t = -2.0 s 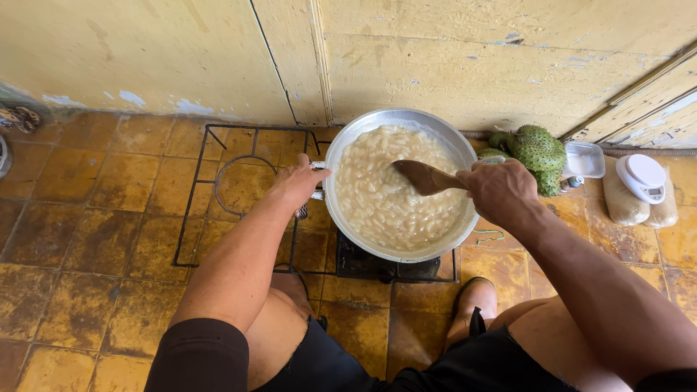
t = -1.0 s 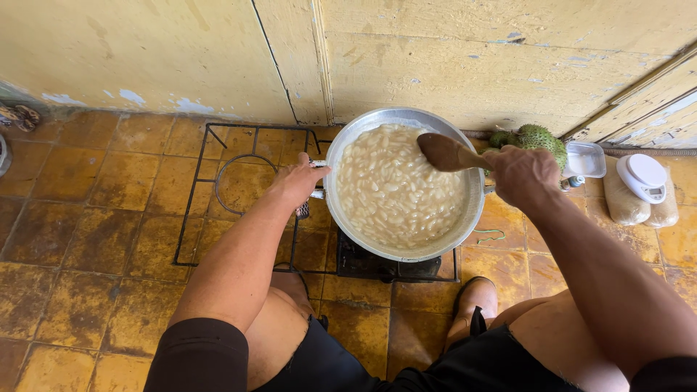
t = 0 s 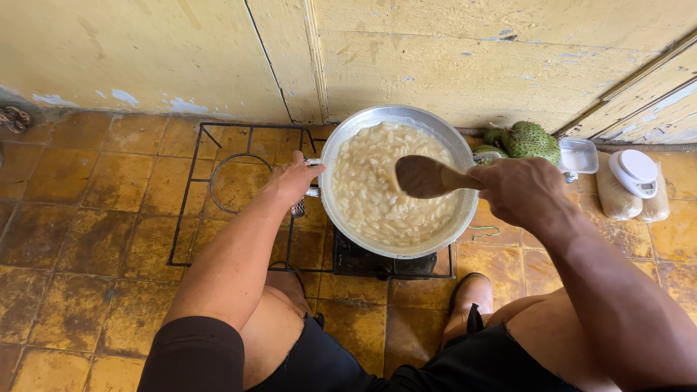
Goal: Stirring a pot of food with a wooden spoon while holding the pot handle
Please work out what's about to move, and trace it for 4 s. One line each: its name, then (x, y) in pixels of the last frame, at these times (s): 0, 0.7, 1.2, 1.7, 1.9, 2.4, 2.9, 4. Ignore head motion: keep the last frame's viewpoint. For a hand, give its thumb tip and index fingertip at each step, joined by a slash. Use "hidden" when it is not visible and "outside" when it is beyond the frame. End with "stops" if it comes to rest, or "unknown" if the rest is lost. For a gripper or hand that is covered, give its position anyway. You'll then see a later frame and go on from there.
wooden spoon: (457, 180) (469, 203) (438, 186) (440, 197) (456, 203) stops
left hand: (297, 176)/(323, 170) (297, 174)/(324, 169) (294, 175)/(323, 168) (291, 181)/(320, 161) (293, 178)/(320, 160) (294, 177)/(321, 158) (291, 179)/(319, 151) (297, 187)/(308, 155)
right hand: (484, 194)/(474, 180) (481, 212)/(484, 208) (456, 199)/(455, 190) (457, 208)/(456, 205) (409, 291)/(411, 293) (386, 278)/(396, 274) (376, 273)/(378, 300) (384, 272)/(383, 280)

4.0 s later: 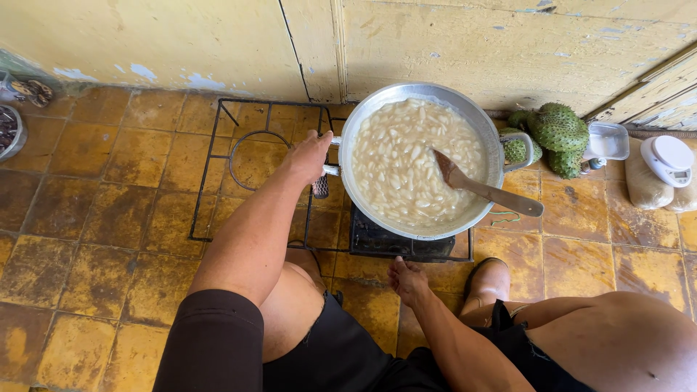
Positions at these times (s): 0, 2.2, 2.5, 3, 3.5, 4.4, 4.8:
wooden spoon: (477, 188) (477, 188) (477, 188) (476, 187) (476, 165) (468, 163) (504, 172)
right hand: (399, 256)/(397, 264) (384, 308)/(390, 305) (407, 266)/(411, 260) (508, 210)/(514, 194) (507, 176)/(512, 173) (486, 175)/(489, 167) (527, 186)/(533, 185)

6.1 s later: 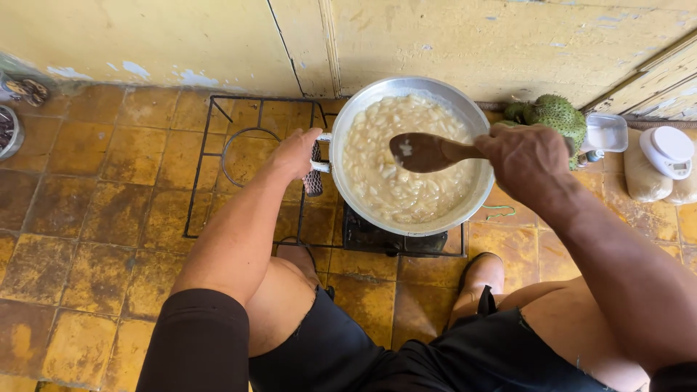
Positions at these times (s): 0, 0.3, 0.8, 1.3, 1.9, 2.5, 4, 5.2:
wooden spoon: (460, 151) (496, 123) (454, 155) (465, 147) (478, 177) (444, 159) (452, 157) (446, 157)
right hand: (499, 153)/(487, 156) (528, 130)/(522, 127) (467, 164)/(460, 151) (500, 165)/(482, 154) (489, 189)/(482, 175) (470, 170)/(460, 159) (488, 164)/(466, 151) (466, 168)/(450, 155)

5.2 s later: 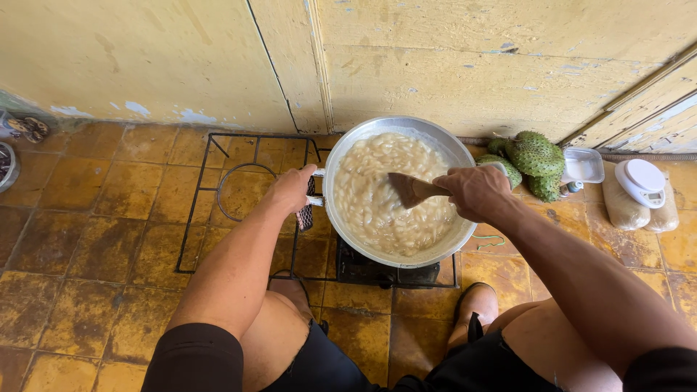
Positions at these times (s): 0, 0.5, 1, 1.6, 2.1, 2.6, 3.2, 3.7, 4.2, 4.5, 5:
wooden spoon: (433, 189) (466, 150) (433, 182) (438, 194) (485, 228) (436, 210) (437, 197) (481, 186) (441, 194) (435, 199) (477, 167)
left hand: (305, 205)/(312, 171) (305, 206)/(315, 170) (305, 207)/(317, 173) (298, 202)/(314, 170) (292, 199)/(315, 168) (296, 199)/(313, 170) (297, 199)/(313, 170) (289, 202)/(313, 168) (296, 200)/(313, 170) (296, 200)/(313, 170) (290, 203)/(313, 167)
right hand: (452, 201)/(437, 188) (504, 158)/(479, 150) (447, 196)/(436, 179) (468, 200)/(451, 188) (519, 230)/(510, 234) (444, 223)/(439, 210) (476, 196)/(450, 196) (513, 197)/(497, 187) (453, 207)/(444, 192) (466, 207)/(444, 193) (511, 175)/(485, 161)

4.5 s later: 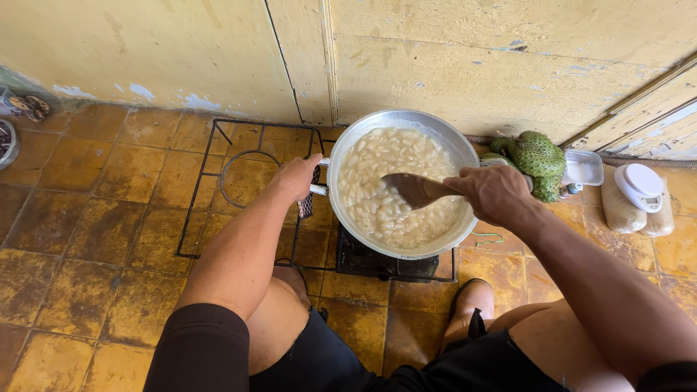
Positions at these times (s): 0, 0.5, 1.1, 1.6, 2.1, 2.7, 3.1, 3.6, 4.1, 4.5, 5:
wooden spoon: (440, 189) (482, 160) (443, 188) (464, 186) (432, 229) (431, 231) (411, 258) (387, 225) (424, 226) (422, 260) (418, 212)
checkered pot holder cloth: (306, 204) (306, 204) (305, 204) (287, 208) (279, 216) (288, 231) (266, 234) (271, 233) (281, 232) (298, 234) (312, 239)
left hand: (301, 187)/(318, 158) (295, 189)/(319, 154) (300, 189)/(314, 158) (274, 190)/(301, 164) (277, 194)/(278, 179) (275, 209)/(282, 194) (243, 220)/(259, 197) (247, 218)/(262, 198) (267, 212)/(276, 189) (287, 212)/(297, 193) (310, 216)/(308, 198)
right hand: (471, 198)/(449, 184) (516, 169)/(490, 155) (457, 201)/(444, 184) (498, 200)/(477, 189) (439, 243)/(440, 232) (454, 241)/(453, 237) (423, 268)/(430, 266) (404, 249)/(407, 247) (439, 238)/(452, 247) (448, 273)/(441, 266) (436, 231)/(441, 229)

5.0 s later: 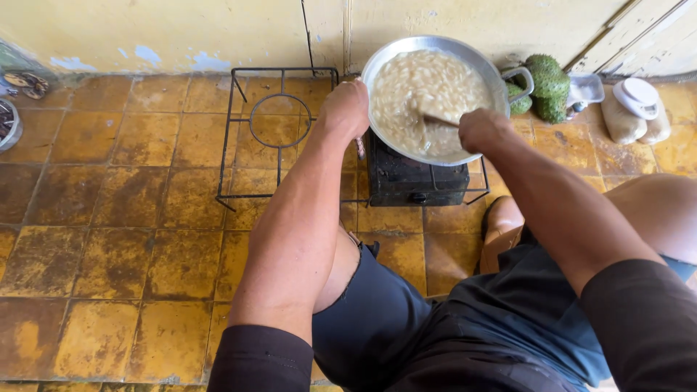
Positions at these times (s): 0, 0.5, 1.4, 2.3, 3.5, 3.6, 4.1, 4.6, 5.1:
wooden spoon: (449, 124) (469, 119) (438, 118) (415, 132) (515, 111) (508, 116) (475, 95) (505, 76) (514, 89)
checkered pot holder cloth: (360, 146) (356, 143) (361, 141) (358, 138) (339, 103) (340, 95) (335, 86) (333, 97) (351, 124)
left hand: (359, 119)/(353, 106) (346, 118)/(351, 101) (349, 107)/(358, 97) (348, 105)/(351, 92) (321, 85)/(324, 79) (324, 78)/(325, 76) (318, 75)/(313, 74) (323, 82)/(321, 85) (348, 96)/(342, 88)
right hand: (468, 137)/(471, 137) (500, 129)/(498, 137) (460, 135)/(464, 139) (436, 141)/(437, 148) (549, 107)/(527, 117) (536, 121)/(527, 128) (496, 105)/(489, 108) (542, 73)/(526, 84) (539, 102)/(526, 100)

